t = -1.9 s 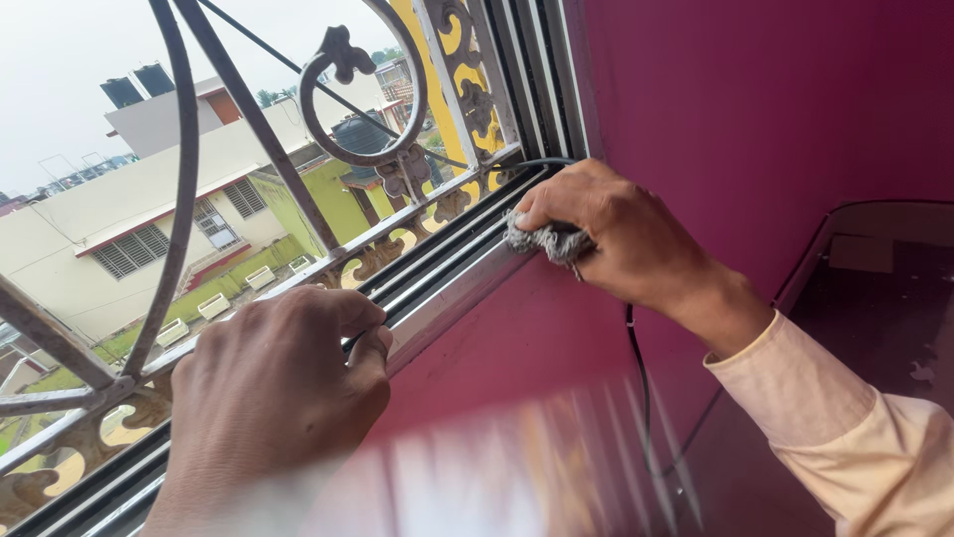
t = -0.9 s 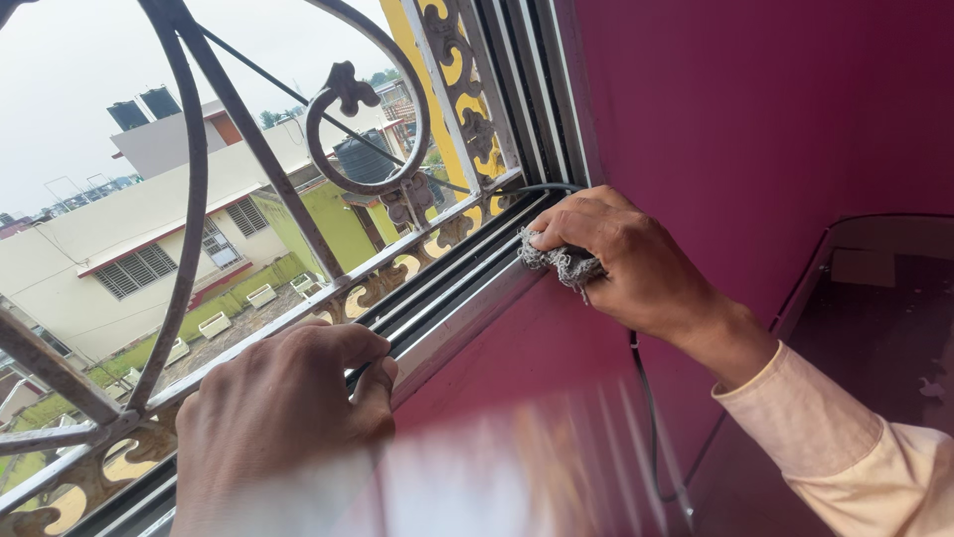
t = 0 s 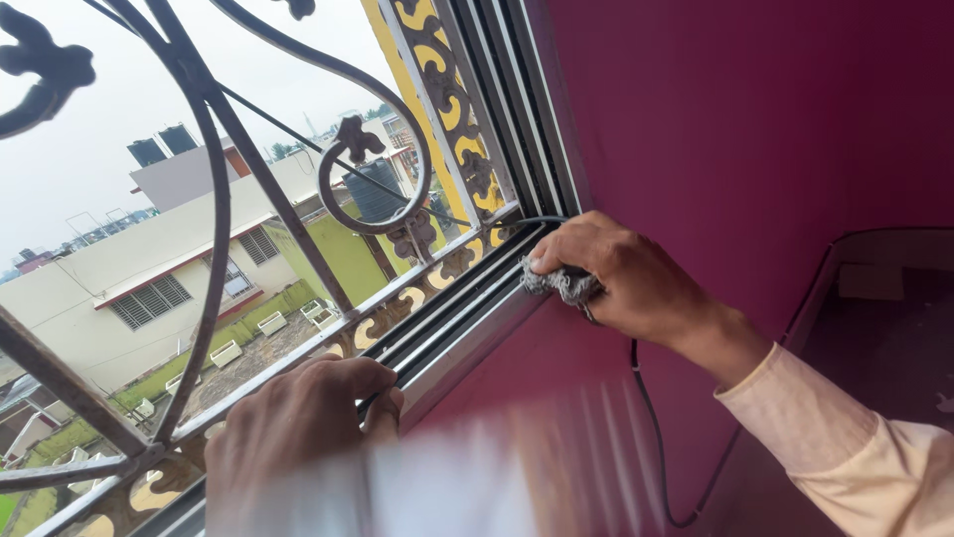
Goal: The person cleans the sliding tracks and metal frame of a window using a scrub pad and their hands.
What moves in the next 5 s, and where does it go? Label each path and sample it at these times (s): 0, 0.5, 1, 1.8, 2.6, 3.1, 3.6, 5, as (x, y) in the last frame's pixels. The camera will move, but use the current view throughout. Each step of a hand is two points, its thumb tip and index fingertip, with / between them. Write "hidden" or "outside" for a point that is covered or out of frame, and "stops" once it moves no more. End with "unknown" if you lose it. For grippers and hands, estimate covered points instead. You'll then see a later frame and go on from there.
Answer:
gray frayed scrub cloth: (562, 283) (563, 282) (561, 288) (621, 250) (619, 201) (613, 185) (609, 206) (619, 196)
left hand: (395, 399)/(392, 391) (376, 404)/(382, 390) (501, 286)/(501, 293) (523, 269)/(511, 272) (513, 285)/(515, 284) (565, 237)/(561, 182) (554, 214)/(546, 96) (533, 244)/(516, 128)
right hand: (554, 287)/(540, 268) (571, 285)/(546, 268) (556, 294)/(547, 272) (584, 256)/(592, 232) (594, 201)/(606, 176) (600, 190)/(609, 158) (599, 213)/(607, 178) (606, 205)/(616, 170)

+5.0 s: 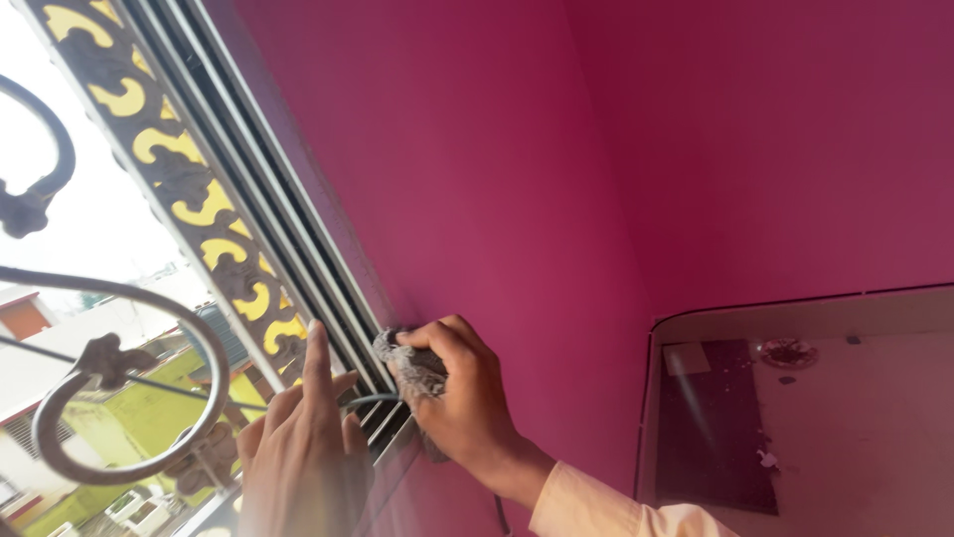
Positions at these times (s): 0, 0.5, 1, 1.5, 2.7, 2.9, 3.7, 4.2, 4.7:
gray frayed scrub cloth: (414, 367) (418, 384) (402, 346) (410, 379) (364, 306) (405, 389) (360, 295) (390, 352) (405, 399)
left hand: (346, 427)/(304, 319) (340, 421)/(278, 329) (346, 431)/(292, 334) (338, 433)/(286, 340) (346, 442)/(295, 340) stops
right hand: (405, 377)/(406, 345) (398, 380)/(404, 358) (387, 351)/(394, 329) (390, 376)/(397, 350) (356, 317)/(361, 291) (379, 382)/(389, 358) (352, 307)/(358, 279) (377, 357)/(380, 327) (389, 395)/(389, 367)

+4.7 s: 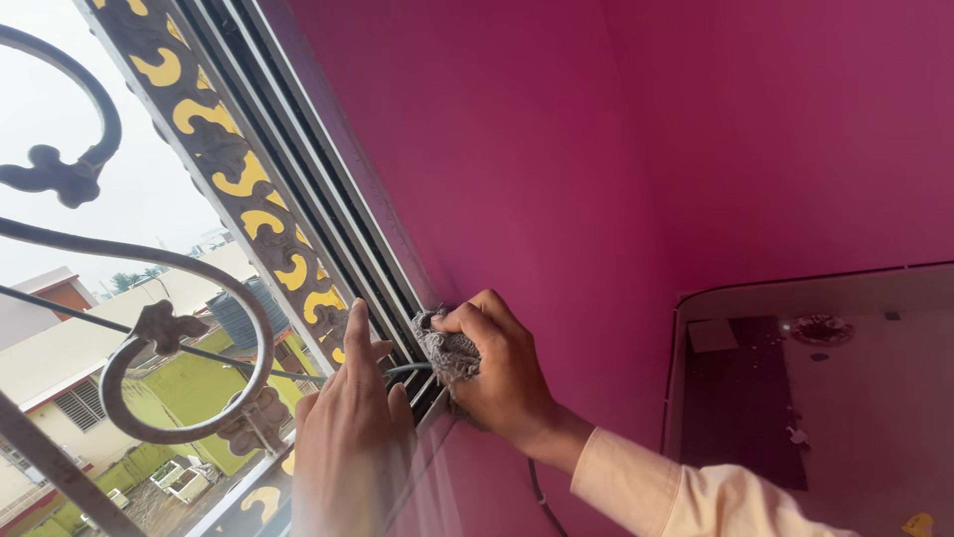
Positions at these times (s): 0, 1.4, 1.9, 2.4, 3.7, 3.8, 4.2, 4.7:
gray frayed scrub cloth: (449, 351) (424, 304) (414, 284) (415, 292) (399, 247) (398, 263) (434, 317) (412, 273)
left hand: (404, 390)/(345, 296) (401, 404)/(344, 308) (398, 402)/(350, 305) (397, 404)/(360, 309) (398, 413)/(367, 322) (404, 393)/(370, 299) (351, 325)/(317, 263) (397, 342)/(356, 245)
right hand: (433, 347)/(434, 319) (420, 312)/(418, 277) (405, 292)/(405, 257) (412, 302)/(409, 265) (397, 254)/(388, 220) (393, 272)/(392, 238) (413, 318)/(418, 289) (395, 274)/(415, 245)

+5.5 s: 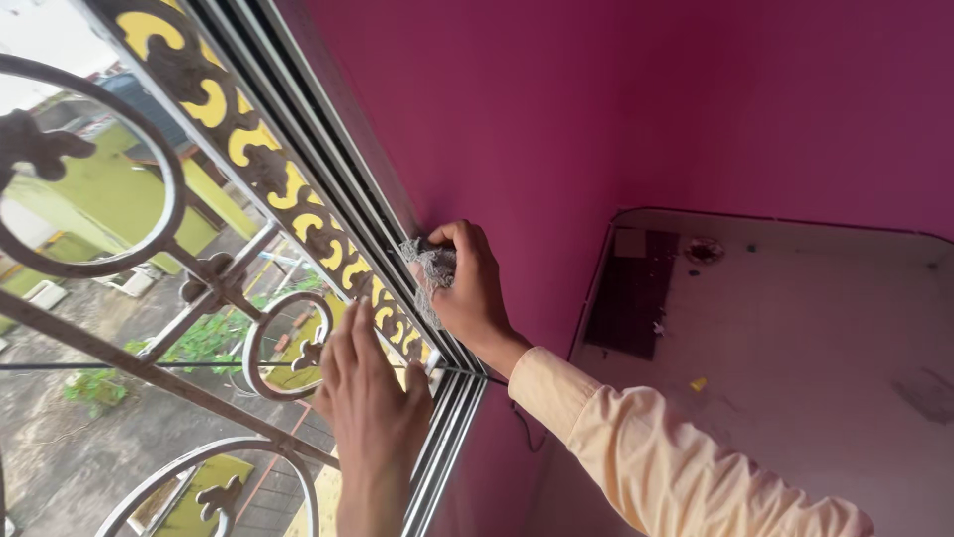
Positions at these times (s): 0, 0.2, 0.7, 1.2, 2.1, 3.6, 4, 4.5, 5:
gray frayed scrub cloth: (429, 267) (428, 264) (430, 280) (422, 288) (418, 288) (409, 274) (408, 253) (404, 249) (378, 210)
left hand: (415, 368)/(355, 296) (405, 360)/(351, 294) (410, 343)/(352, 287) (412, 349)/(346, 292) (383, 299)/(291, 254) (330, 178)/(249, 150) (354, 200)/(187, 134) (362, 208)/(196, 137) (342, 194)/(208, 141)
right hand: (414, 265)/(435, 242) (416, 268)/(433, 242) (419, 278)/(434, 262) (409, 292)/(424, 274) (406, 295)/(422, 272) (388, 280)/(403, 258) (385, 255)/(401, 235) (377, 249)/(394, 237) (356, 216)/(369, 199)

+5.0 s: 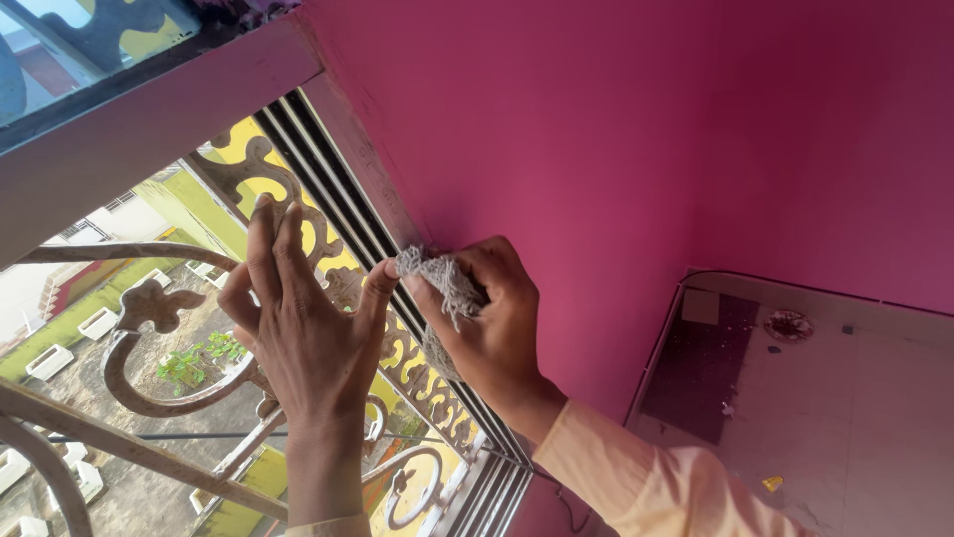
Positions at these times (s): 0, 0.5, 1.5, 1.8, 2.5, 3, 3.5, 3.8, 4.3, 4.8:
gray frayed scrub cloth: (444, 285) (435, 278) (426, 281) (397, 247) (329, 145) (352, 158) (320, 125) (319, 131) (395, 237) (387, 217)
left hand: (409, 268)/(291, 209) (398, 266)/(293, 215) (357, 260)/(280, 208) (303, 216)/(244, 184) (255, 174)/(133, 51) (225, 186)/(143, 54) (209, 185)/(139, 44) (212, 185)/(148, 60) (217, 184)/(133, 50) (232, 178)/(136, 30)
right hand: (421, 290)/(436, 273) (411, 278)/(435, 269) (395, 273)/(420, 272) (370, 245)/(397, 239) (309, 164)/(333, 126) (327, 160)/(347, 136) (300, 146)/(298, 69) (296, 144)/(316, 98) (368, 243)/(390, 224) (356, 215)/(377, 201)

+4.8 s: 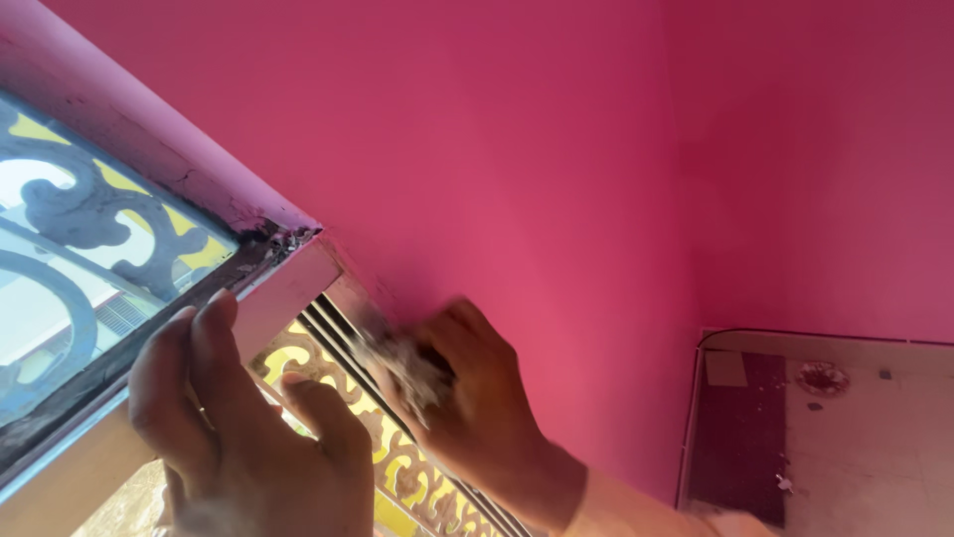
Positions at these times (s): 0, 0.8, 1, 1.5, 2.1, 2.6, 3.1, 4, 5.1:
gray frayed scrub cloth: (408, 365) (354, 316) (390, 355) (439, 426) (475, 443) (486, 446) (489, 442) (509, 460) (520, 461)
left hand: (282, 376)/(210, 293) (281, 388)/(202, 315) (284, 380)/(209, 303) (340, 401)/(245, 353) (420, 403)/(342, 368) (450, 415)/(348, 379) (446, 432)/(360, 407) (453, 421)/(367, 410) (442, 412)/(360, 406)
right hand: (382, 368)/(399, 354) (373, 338)/(345, 278) (381, 360)/(375, 329) (420, 434)/(438, 411) (454, 447)/(472, 430) (466, 450)/(481, 425) (468, 444)/(484, 419) (488, 462)/(498, 443) (503, 460)/(512, 435)

